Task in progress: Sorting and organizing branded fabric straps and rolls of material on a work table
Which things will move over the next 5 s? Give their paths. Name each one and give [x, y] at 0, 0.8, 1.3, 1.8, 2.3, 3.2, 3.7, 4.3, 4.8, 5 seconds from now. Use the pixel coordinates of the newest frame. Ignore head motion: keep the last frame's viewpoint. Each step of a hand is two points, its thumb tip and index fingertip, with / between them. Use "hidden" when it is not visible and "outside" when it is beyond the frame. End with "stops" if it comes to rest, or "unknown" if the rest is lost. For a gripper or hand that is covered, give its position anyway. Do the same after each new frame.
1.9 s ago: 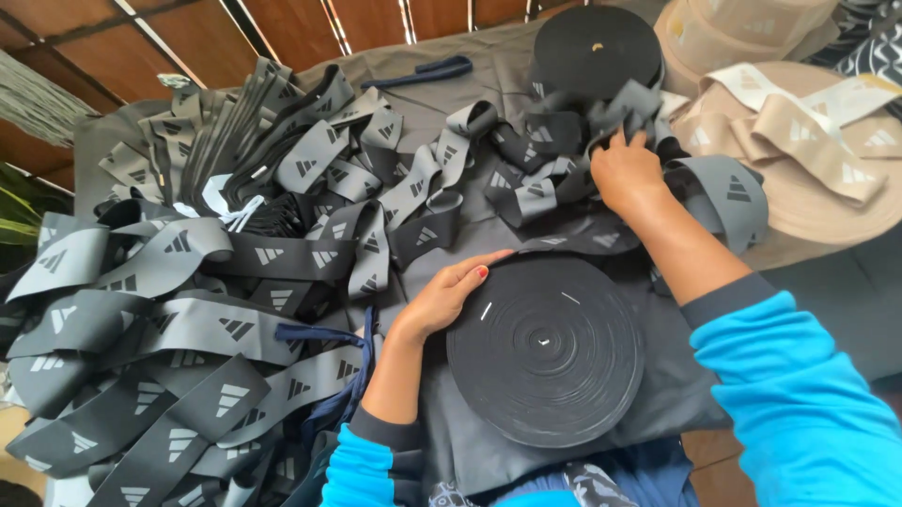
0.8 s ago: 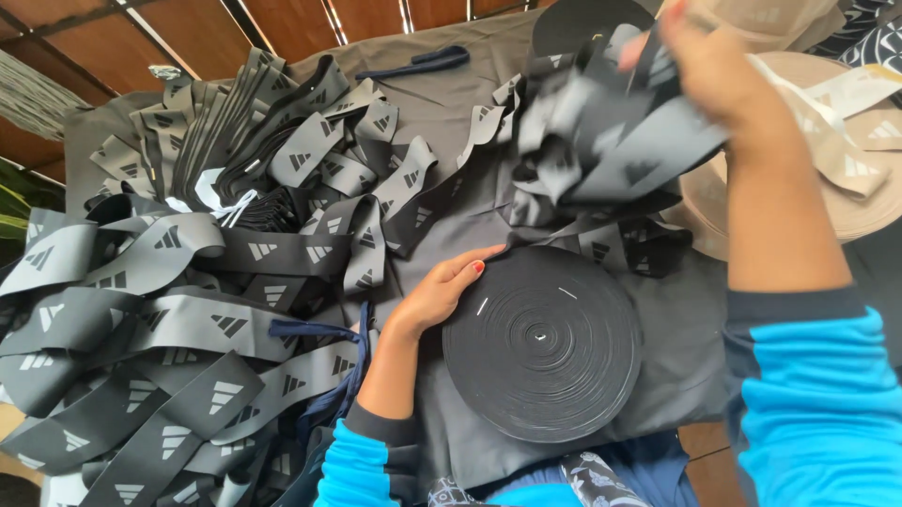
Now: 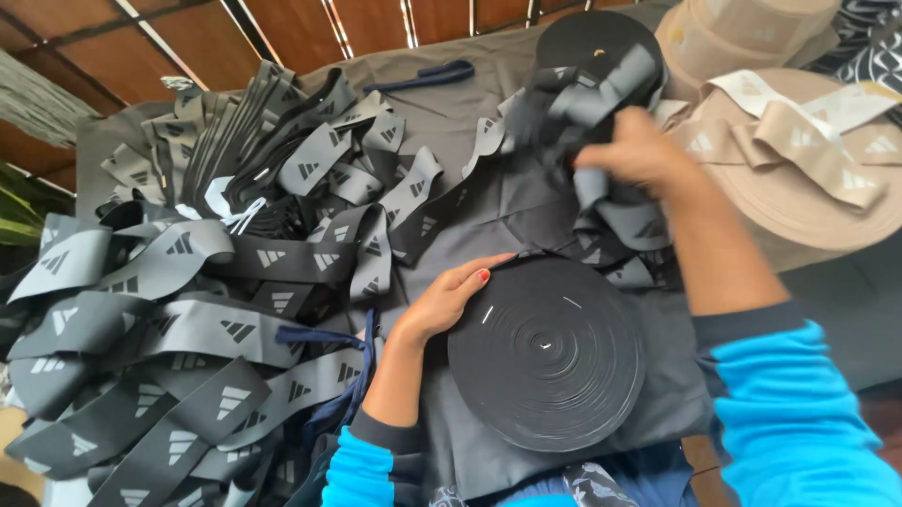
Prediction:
large black strap roll: [545, 349] [544, 348] [541, 347] [544, 346] [543, 345] [533, 361] stops
loose gray and black logo strap: [589, 141] [545, 183] stops
left hand: [487, 273]/[512, 257] [486, 271]/[510, 253] [489, 266]/[492, 227] [493, 261]/[499, 260] stops
right hand: [594, 167]/[605, 140] [609, 185]/[602, 172] [539, 305]/[563, 242] [525, 307]/[547, 248] [553, 331]/[575, 280] [515, 345]/[519, 282] [537, 353]/[546, 296] [531, 355]/[509, 298] [539, 356]/[553, 297] [535, 360]/[543, 298]

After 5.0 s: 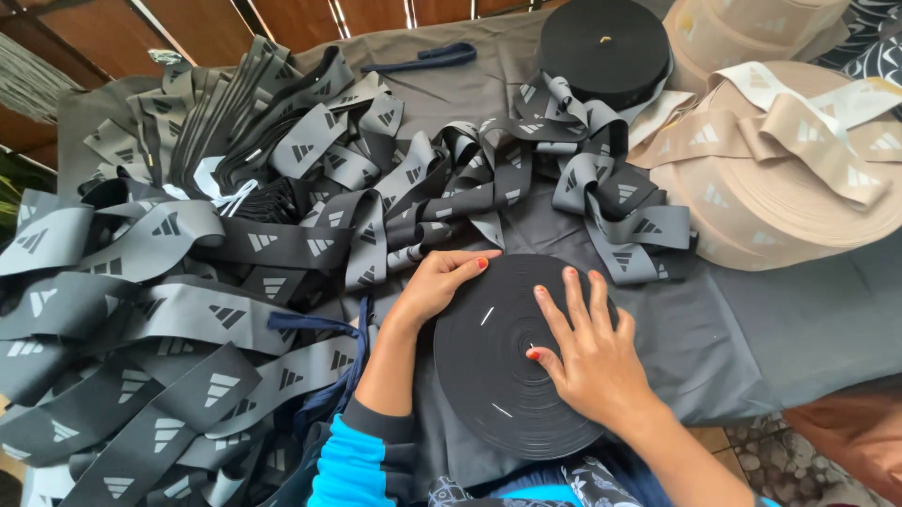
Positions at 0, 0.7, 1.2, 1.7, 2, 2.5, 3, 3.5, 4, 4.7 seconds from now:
right hand: [530, 352]/[539, 290] [525, 328]/[530, 269] [519, 342]/[518, 281] [519, 328]/[507, 259] [496, 311]/[499, 248] [523, 331]/[538, 263] [531, 337]/[532, 281] [510, 330]/[503, 264] [533, 333]/[552, 273] [530, 341]/[515, 285]

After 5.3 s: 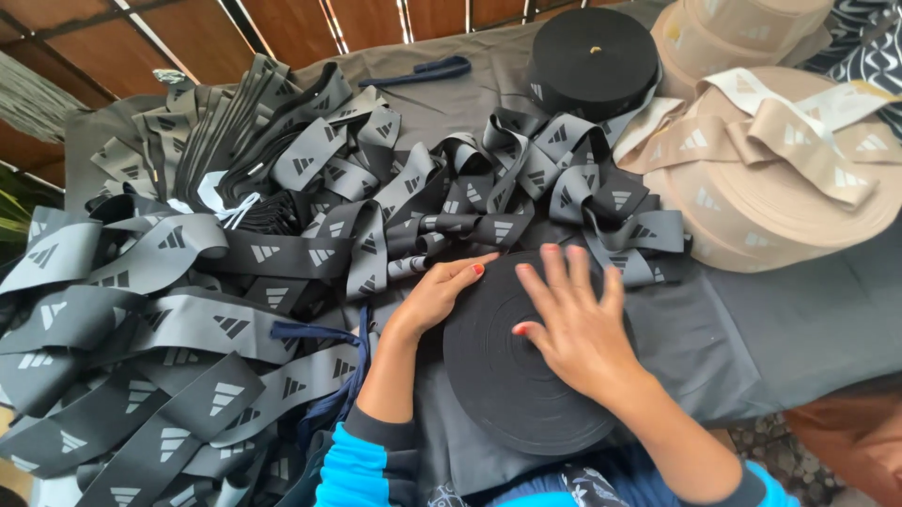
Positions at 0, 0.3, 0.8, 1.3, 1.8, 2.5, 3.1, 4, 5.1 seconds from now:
loose gray and black logo strap: [538, 183] [538, 183] [538, 183] [538, 183] [524, 179] [559, 169] [570, 161] [567, 106] [572, 134]
right hand: [520, 327]/[524, 268] [534, 328]/[548, 274] [526, 341]/[513, 284] [529, 264]/[523, 228] [537, 165]/[534, 165] [653, 135]/[646, 75] [551, 182]/[544, 178] [624, 101]/[620, 65] [538, 165]/[535, 126]

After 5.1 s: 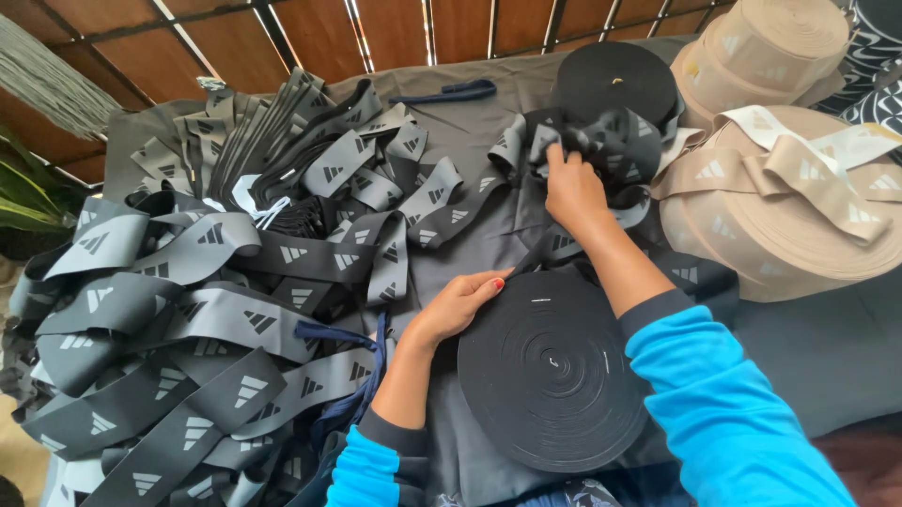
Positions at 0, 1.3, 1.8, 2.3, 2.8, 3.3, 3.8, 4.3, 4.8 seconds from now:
loose gray and black logo strap: [592, 158] [523, 194] [508, 205] [553, 137] [556, 157] [580, 161] stops
left hand: [506, 282]/[523, 275] [498, 280]/[514, 279] [504, 279]/[519, 274] [502, 279]/[498, 312] [503, 280]/[521, 272] [503, 280]/[518, 272] [504, 279]/[518, 272] [500, 272]/[514, 251] [501, 277]/[520, 272]
right hand: [557, 186]/[557, 148] [474, 267]/[467, 188] [496, 198]/[495, 204] [646, 97]/[673, 84] [520, 240]/[520, 202] [700, 122]/[717, 123] [545, 268]/[552, 221] [505, 311]/[517, 258] [572, 354]/[602, 300]

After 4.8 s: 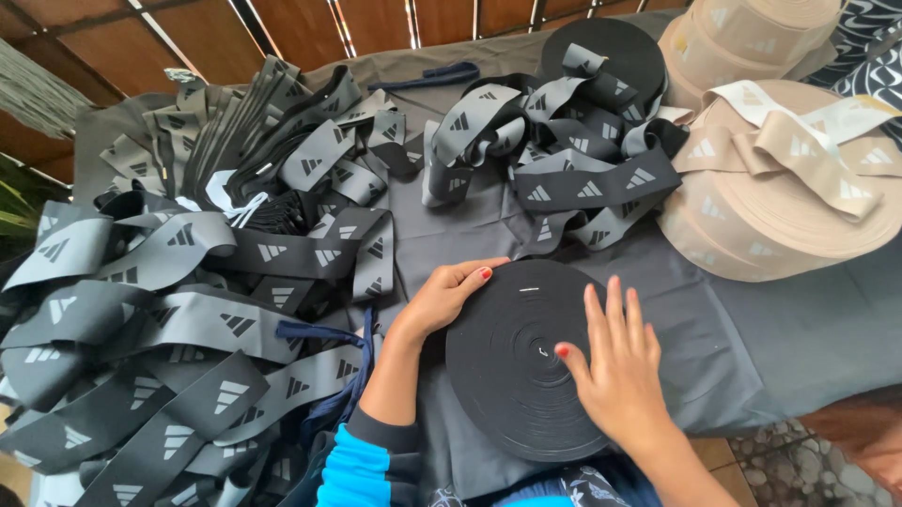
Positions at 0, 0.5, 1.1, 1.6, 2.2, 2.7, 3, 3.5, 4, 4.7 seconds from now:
right hand: [561, 346]/[591, 289] [550, 364]/[555, 309] [525, 342]/[510, 278] [542, 318]/[564, 264] [532, 342]/[546, 288] [519, 342]/[500, 287] [493, 320]/[496, 255] [536, 341]/[555, 289] [528, 344]/[515, 291] [490, 352]/[488, 290]

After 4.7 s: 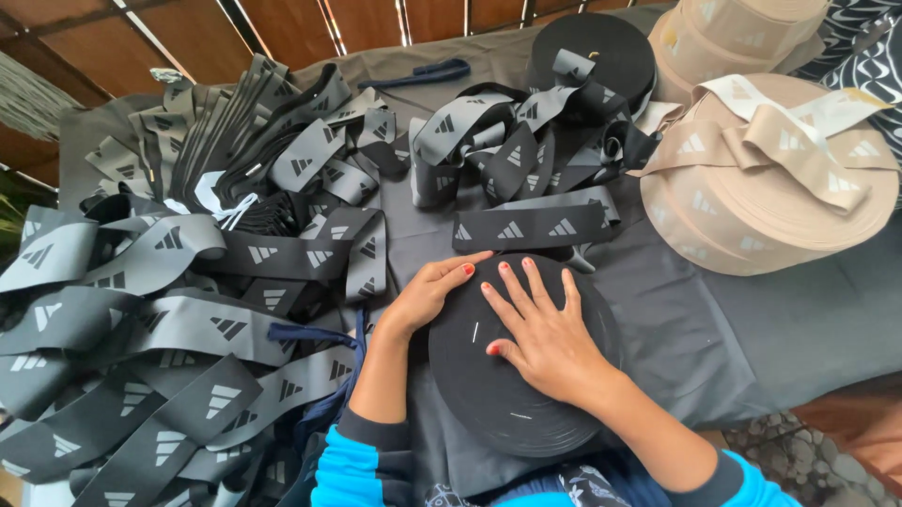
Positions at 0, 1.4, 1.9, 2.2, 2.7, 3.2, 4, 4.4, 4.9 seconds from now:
loose gray and black logo strap: [528, 155] [528, 155] [513, 160] [543, 133] [531, 167] [556, 160] [559, 174] stops
right hand: [486, 349]/[483, 288] [531, 348]/[504, 302] [478, 224]/[474, 195] [609, 61]/[628, 46] [585, 148]/[580, 151] [616, 190]/[611, 190] [531, 304]/[555, 259] [524, 303]/[526, 250] [485, 307]/[488, 244]

